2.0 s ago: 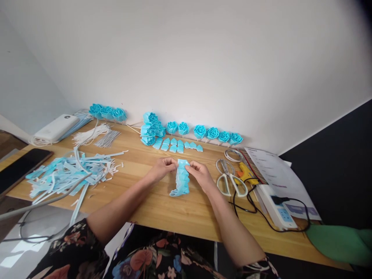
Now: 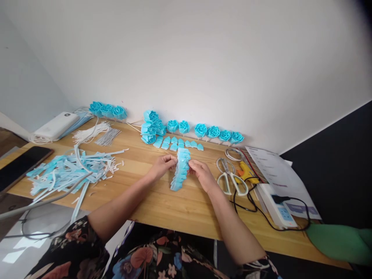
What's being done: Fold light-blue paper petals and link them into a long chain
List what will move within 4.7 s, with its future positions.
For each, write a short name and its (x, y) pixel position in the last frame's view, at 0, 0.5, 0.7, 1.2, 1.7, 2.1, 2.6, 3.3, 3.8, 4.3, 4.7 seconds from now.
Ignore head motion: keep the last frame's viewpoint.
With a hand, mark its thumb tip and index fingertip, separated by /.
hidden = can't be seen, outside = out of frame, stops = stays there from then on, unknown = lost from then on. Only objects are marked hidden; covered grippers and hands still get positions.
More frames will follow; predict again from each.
chain of light-blue paper petals: (181, 170) (182, 170) (181, 167) (184, 167) (185, 166) (183, 166) (186, 165) (183, 160) (182, 152) (175, 168) (176, 169)
left hand: (179, 160)/(176, 164) (181, 164)/(177, 167) (179, 161)/(176, 165) (182, 164)/(178, 168) (181, 159)/(178, 168) (182, 164)/(178, 169) (182, 163)/(179, 169) (180, 161)/(177, 166) (181, 162)/(181, 157) (166, 147)/(167, 155) (170, 150)/(171, 157)
right hand: (189, 162)/(186, 167) (186, 164)/(188, 170) (188, 164)/(186, 170) (186, 166)/(186, 170) (185, 166)/(186, 169) (187, 165)/(188, 172) (187, 164)/(189, 169) (188, 163)/(189, 170) (188, 163)/(187, 170) (191, 163)/(193, 173) (199, 163)/(196, 160)

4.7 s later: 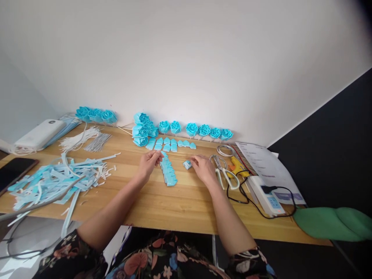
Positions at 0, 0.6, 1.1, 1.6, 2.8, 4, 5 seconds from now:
chain of light-blue paper petals: (168, 170) (178, 174) stops
single light-blue paper petal: (188, 164) (177, 161) (180, 156) (179, 161) (177, 155) (179, 156) (185, 150)
left hand: (162, 151)/(163, 158) (177, 164)/(176, 156) (178, 155)/(179, 148) (180, 164)/(180, 150) (178, 162)/(177, 164) (176, 163)/(177, 165) unknown
right hand: (192, 162)/(189, 159) (182, 162)/(182, 161) (185, 159)/(183, 153) (182, 163)/(179, 155) (183, 160)/(181, 164) (182, 163)/(179, 165) (190, 156)/(188, 160)

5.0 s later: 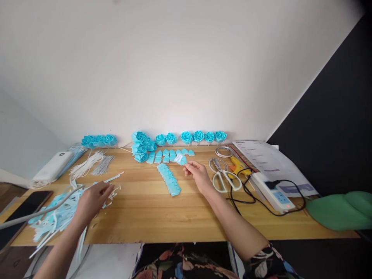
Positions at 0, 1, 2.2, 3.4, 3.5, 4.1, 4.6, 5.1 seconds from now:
single light-blue paper petal: (181, 160) (179, 170) stops
right hand: (185, 165)/(185, 169) (182, 167)/(181, 171) stops

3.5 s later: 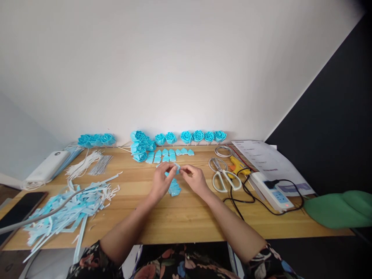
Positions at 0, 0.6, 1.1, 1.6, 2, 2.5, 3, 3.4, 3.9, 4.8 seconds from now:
left hand: (176, 167)/(176, 169) (177, 169)/(174, 174) (175, 166)/(173, 171) (175, 167)/(175, 169) (178, 170)/(178, 170) (177, 169)/(178, 172) (139, 166)/(139, 167) (122, 181)/(121, 173) (176, 167)/(173, 171) (176, 170)/(177, 171)

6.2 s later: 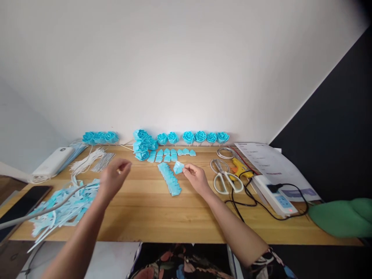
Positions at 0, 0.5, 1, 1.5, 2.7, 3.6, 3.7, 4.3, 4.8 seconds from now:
chain of light-blue paper petals: (170, 179) (170, 179) (170, 179) (169, 182) (188, 169) (170, 166) (167, 165) (165, 158) (167, 159)
single light-blue paper petal: (178, 167) (178, 168) (182, 166) (185, 165) (193, 158) (194, 160) (187, 166) (177, 173) (178, 173)
left hand: (131, 165)/(131, 168) (130, 174)/(131, 166) (156, 164)/(155, 172) (161, 163)/(161, 167) (181, 181)/(187, 176) (173, 166)/(175, 164) (172, 165)/(174, 162) (173, 165)/(175, 157) (175, 167)/(177, 158)
right hand: (183, 169)/(183, 174) (182, 171)/(182, 173) (186, 167)/(184, 167) (188, 165)/(186, 164) (195, 161)/(195, 158) (196, 160)/(195, 159) (191, 164)/(189, 163) (181, 172)/(179, 171) (182, 171)/(179, 170)

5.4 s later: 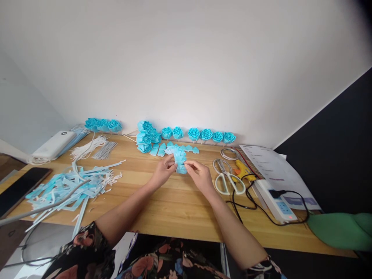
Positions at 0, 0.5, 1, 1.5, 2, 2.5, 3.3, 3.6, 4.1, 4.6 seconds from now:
chain of light-blue paper petals: (178, 155) (178, 154) (181, 156) (180, 155) (181, 156) (180, 155) (181, 162) (175, 175) stops
left hand: (180, 164)/(180, 154) (180, 163)/(180, 152) (181, 167)/(181, 154) (180, 165)/(179, 152) (182, 167)/(181, 154) (180, 166)/(180, 153) (171, 167)/(175, 159) (156, 154)/(160, 152) (154, 151)/(158, 147) (157, 154)/(163, 151)
right hand: (187, 166)/(185, 164) (187, 163)/(184, 165) (185, 167)/(189, 172) (188, 164)/(185, 169) (185, 168)/(188, 174) (187, 165)/(185, 169) (186, 173)/(188, 178) (185, 182)/(181, 177) (188, 169)/(186, 172) (189, 164)/(186, 160)

